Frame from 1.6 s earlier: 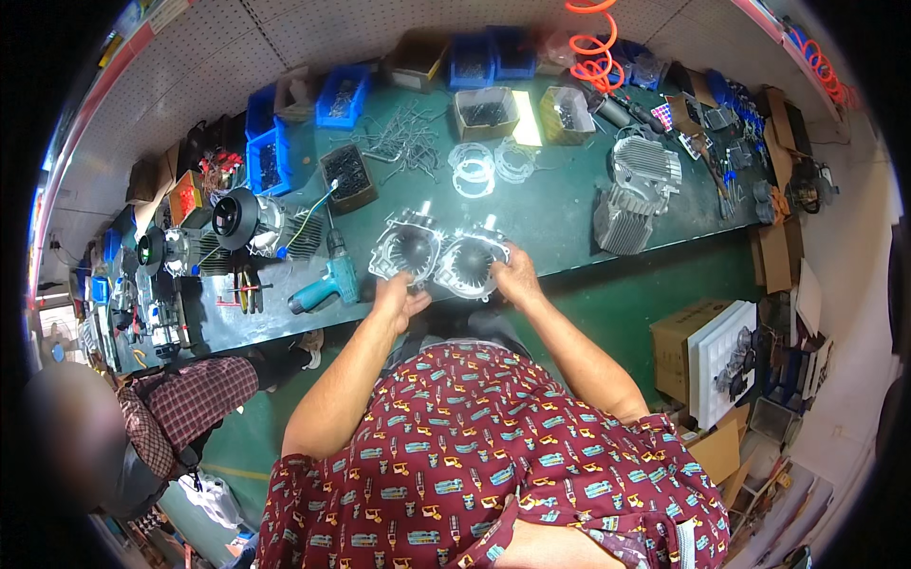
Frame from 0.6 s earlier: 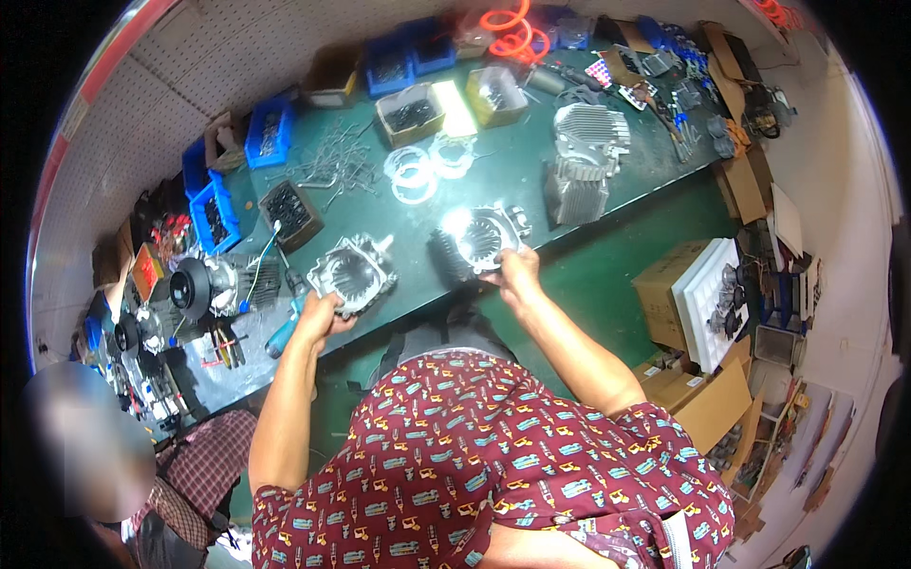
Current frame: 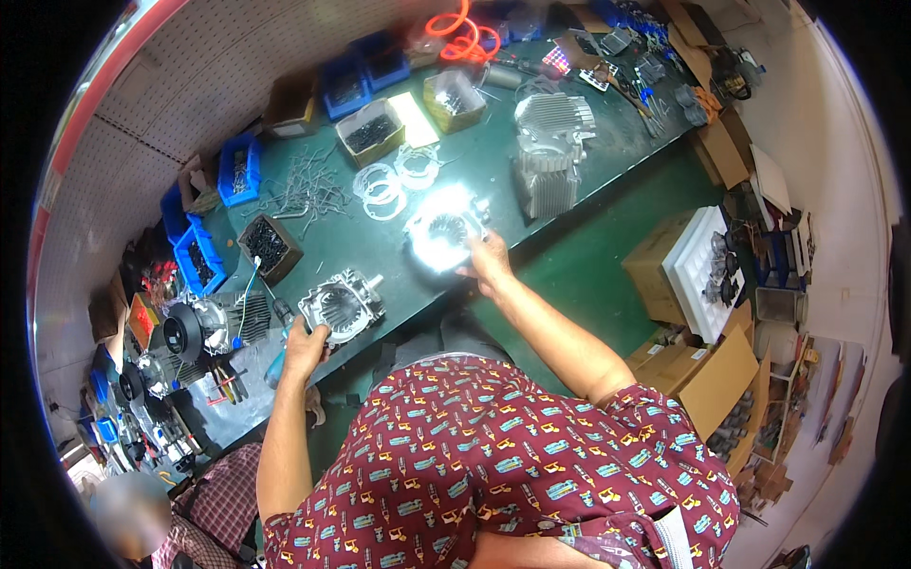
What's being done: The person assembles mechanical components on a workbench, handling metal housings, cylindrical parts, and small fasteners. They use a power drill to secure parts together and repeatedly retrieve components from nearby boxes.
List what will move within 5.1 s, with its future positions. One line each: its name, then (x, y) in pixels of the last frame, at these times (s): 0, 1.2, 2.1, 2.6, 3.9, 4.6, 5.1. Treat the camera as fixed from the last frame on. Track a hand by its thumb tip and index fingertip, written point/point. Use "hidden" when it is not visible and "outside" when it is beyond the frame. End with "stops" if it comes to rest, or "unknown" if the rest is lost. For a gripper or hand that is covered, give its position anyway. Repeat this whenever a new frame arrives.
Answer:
finned aluminum housing: (547, 184) (547, 184) (547, 184) (547, 184) (543, 195) (548, 212) (547, 218)
finned aluminum housing: (554, 125) (554, 125) (554, 125) (554, 125) (539, 120) (625, 112) (628, 112)
left hand: (323, 327)/(316, 322) (424, 294)/(403, 287) (419, 283)/(410, 278) (412, 280)/(396, 270) (530, 213)/(509, 216) (527, 231)/(496, 225) (519, 236)/(493, 218)
right hand: (466, 239)/(466, 231) (564, 221)/(559, 227) (569, 236)/(564, 241) (571, 235)/(568, 239) (549, 112)/(548, 115) (633, 135)/(629, 125) (643, 132)/(635, 120)

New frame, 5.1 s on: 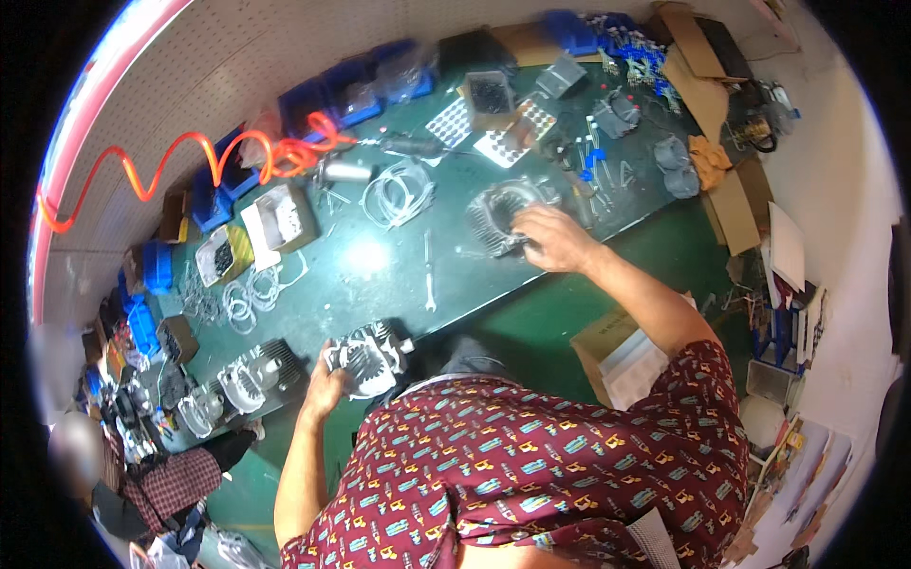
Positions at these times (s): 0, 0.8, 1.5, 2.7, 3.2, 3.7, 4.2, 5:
finned aluminum housing: (369, 360) (371, 298) (378, 303) stops
steel wrench: (428, 270) (436, 256) (386, 220) hidden hidden hidden hidden hidden
left hand: (339, 374)/(329, 344) (353, 318)/(338, 292) (310, 300)/(295, 281) (499, 531)/(510, 525) outside outside outside outside
right hand: (530, 247)/(518, 229) (444, 289)/(459, 274) (396, 243)/(403, 225) (418, 529)/(418, 525) outside outside outside outside

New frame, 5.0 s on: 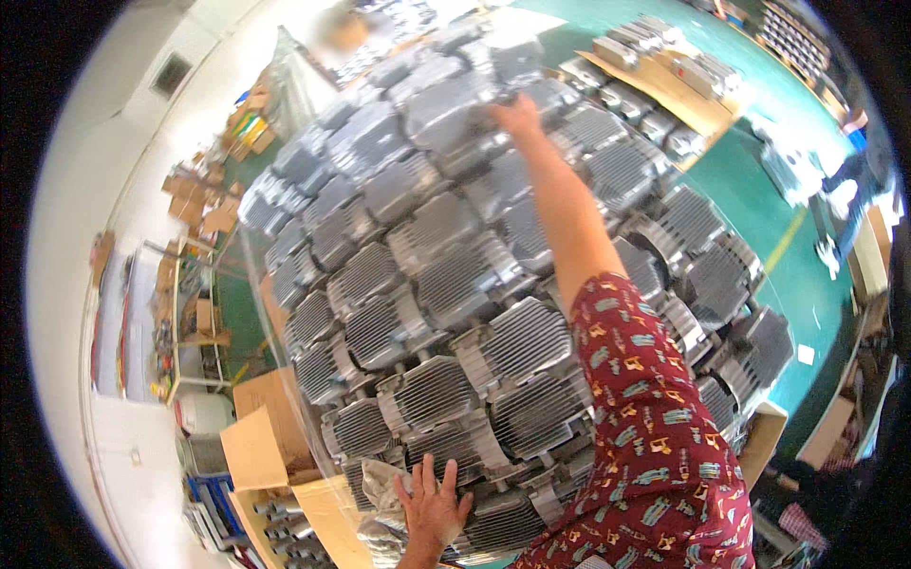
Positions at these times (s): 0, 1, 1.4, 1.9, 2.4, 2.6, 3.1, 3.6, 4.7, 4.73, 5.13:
finned aluminum housing: (455, 114) (417, 216) (385, 539) outside outside outside outside outside outside outside outside
left hand: (469, 498)/(451, 463) (476, 482)/(462, 449) (450, 501)/(443, 481) outside outside outside outside outside outside stops
right hand: (484, 106)/(513, 98) (391, 184)/(417, 169) outside outside outside outside outside outside outside stops

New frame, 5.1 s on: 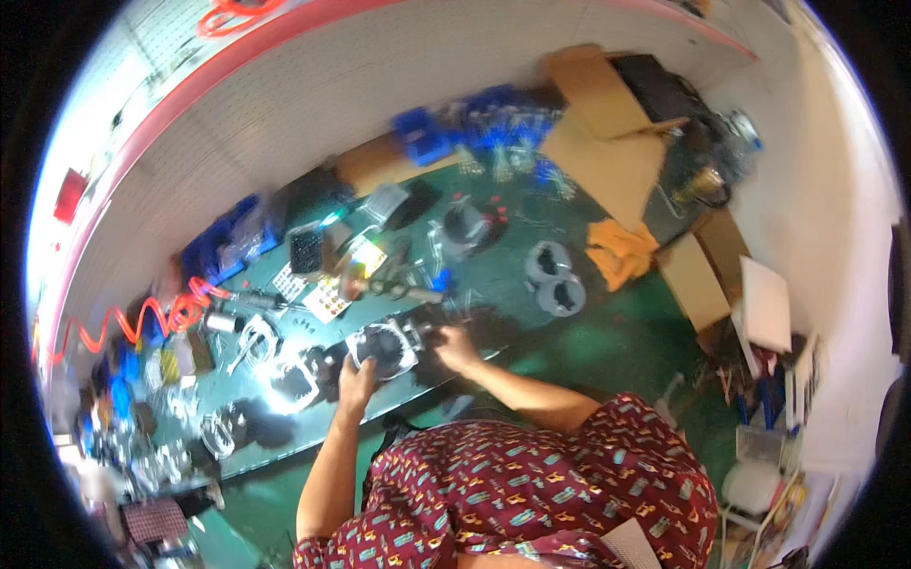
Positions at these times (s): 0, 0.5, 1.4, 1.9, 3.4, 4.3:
stack of gray ring gaskets: (177, 396) (177, 396) (177, 396) (177, 396) (139, 435) (150, 467)
left hand: (378, 357)/(374, 349) (353, 434)/(346, 422) (280, 487)/(278, 481) (284, 519)/(285, 517) (155, 472)/(144, 463) (140, 469)/(137, 465)
right hand: (439, 343)/(435, 333) (469, 364)/(464, 364) (324, 419)/(319, 424) (195, 405)/(193, 397) (141, 430)/(144, 425) (147, 459)/(152, 460)

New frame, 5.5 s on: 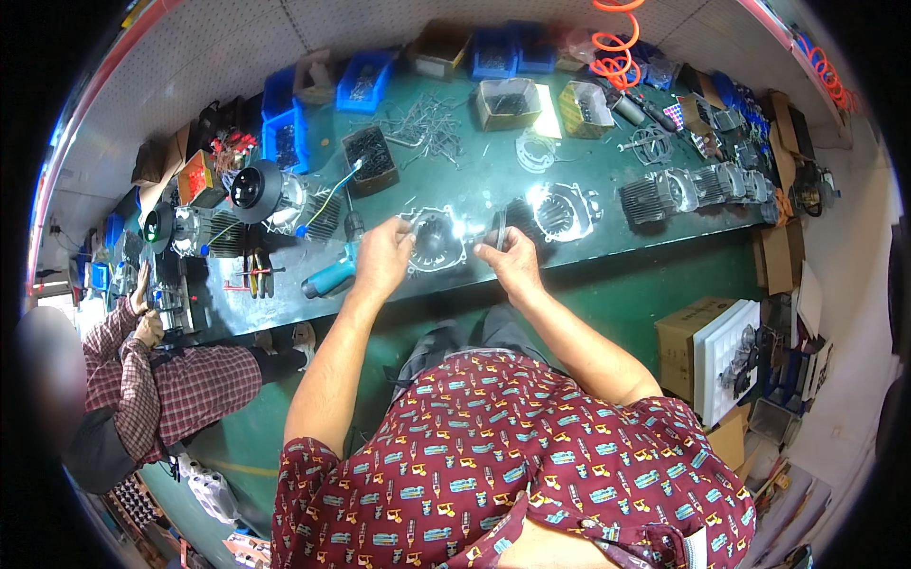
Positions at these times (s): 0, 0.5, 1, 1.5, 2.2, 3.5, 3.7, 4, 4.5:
stack of gray ring gaskets: (495, 239) (516, 233) (555, 221) (584, 207) (607, 204) (625, 241) (633, 230) (649, 223) (700, 217)
thin gray ring gasket: hidden hidden hidden hidden (559, 185) (557, 214) stops
left hand: (411, 238)/(407, 231) (402, 241)/(398, 221) (527, 225)/(524, 209) (569, 186)/(561, 171) (553, 194)/(545, 190) (536, 211)/(532, 195) (587, 216)/(585, 201) (634, 218)/(629, 208) (656, 186)/(649, 182)
right hand: (478, 249)/(485, 245) (530, 238)/(517, 235) (591, 243)/(566, 231) (625, 205)/(605, 196) (626, 201)/(619, 200) (650, 235)/(637, 234) (666, 234)/(649, 229) (680, 228)/(670, 222) (715, 209)/(708, 209)

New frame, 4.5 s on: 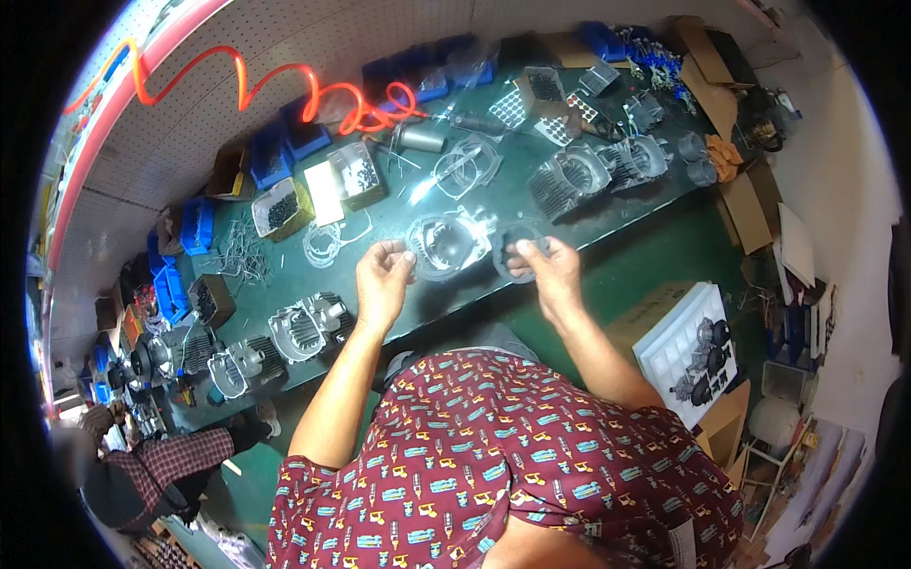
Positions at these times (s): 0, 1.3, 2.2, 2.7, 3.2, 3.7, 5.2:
stack of gray ring gaskets: (520, 253) (560, 241) (564, 246) (573, 250) (623, 205) (604, 190) (686, 172)
thin gray ring gasket: hidden (524, 232) (530, 231) (536, 236) (552, 178) (563, 187) hidden
left hand: (411, 254)/(407, 248) (418, 244)/(413, 233) (429, 243)/(422, 226) (503, 241)/(502, 225) (532, 183)/(527, 178) (544, 189)/(539, 184) (607, 161)/(603, 161)
right hand: (519, 245)/(517, 245) (549, 238)/(557, 234) (558, 240)/(565, 236) (567, 249)/(575, 243) (615, 199)/(616, 197) (599, 194)/(597, 189) (690, 166)/(682, 166)

